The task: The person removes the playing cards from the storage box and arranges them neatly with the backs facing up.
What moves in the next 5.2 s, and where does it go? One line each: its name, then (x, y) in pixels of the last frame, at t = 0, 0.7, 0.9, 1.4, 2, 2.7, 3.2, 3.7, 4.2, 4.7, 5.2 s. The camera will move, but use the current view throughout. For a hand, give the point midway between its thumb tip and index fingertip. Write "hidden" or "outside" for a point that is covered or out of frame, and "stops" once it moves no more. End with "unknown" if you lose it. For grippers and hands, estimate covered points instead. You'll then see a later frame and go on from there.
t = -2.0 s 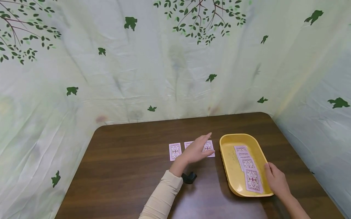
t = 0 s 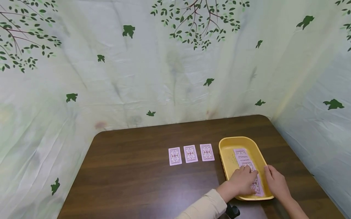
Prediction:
pink-backed playing card: (256, 185) (256, 185) (256, 185) (256, 185) (256, 185) (256, 185) (256, 184) (256, 184) (252, 177) (240, 163) (213, 152)
left hand: (251, 183) (251, 184) (251, 184) (251, 184) (252, 186) (252, 187) (253, 186) (253, 185) (251, 180) (237, 163) (209, 152)

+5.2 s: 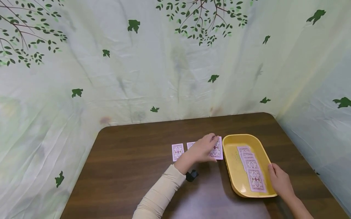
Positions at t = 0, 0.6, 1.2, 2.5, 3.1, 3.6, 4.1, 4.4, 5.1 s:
pink-backed playing card: (217, 148) (189, 151) (169, 153) (163, 153) stops
left hand: (213, 149) (186, 151) (166, 154) (161, 154) (161, 153) (164, 149) (188, 146) (200, 147) (238, 160)

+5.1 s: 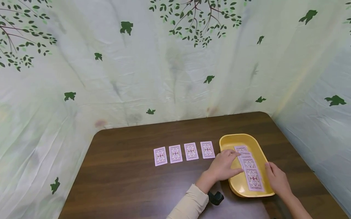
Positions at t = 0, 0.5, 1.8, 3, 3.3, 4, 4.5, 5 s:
left hand: (236, 161) (249, 170) (254, 179) (255, 180) (256, 183) stops

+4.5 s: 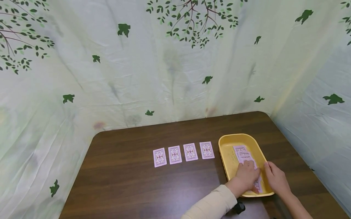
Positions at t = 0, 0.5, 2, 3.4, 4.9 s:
pink-backed playing card: (258, 182) (257, 183) (241, 155) (214, 172) (213, 177)
left hand: (253, 183) (254, 183) (241, 159) (212, 171) (210, 178)

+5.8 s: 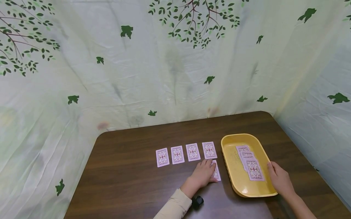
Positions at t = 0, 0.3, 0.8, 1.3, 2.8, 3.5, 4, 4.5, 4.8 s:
left hand: (211, 172) (211, 171) (211, 171) (228, 170) (257, 175) (255, 174) stops

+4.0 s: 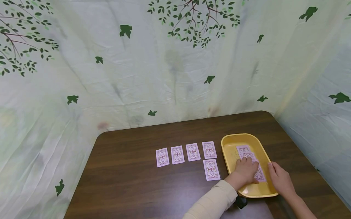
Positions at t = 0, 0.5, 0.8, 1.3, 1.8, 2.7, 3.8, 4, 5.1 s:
pink-backed playing card: (258, 172) (258, 174) (258, 174) (258, 174) (258, 173) (256, 169) (218, 162) (209, 163) (199, 174)
left hand: (253, 173) (253, 174) (253, 176) (253, 177) (254, 178) (253, 171) (213, 164) (206, 165) (194, 177)

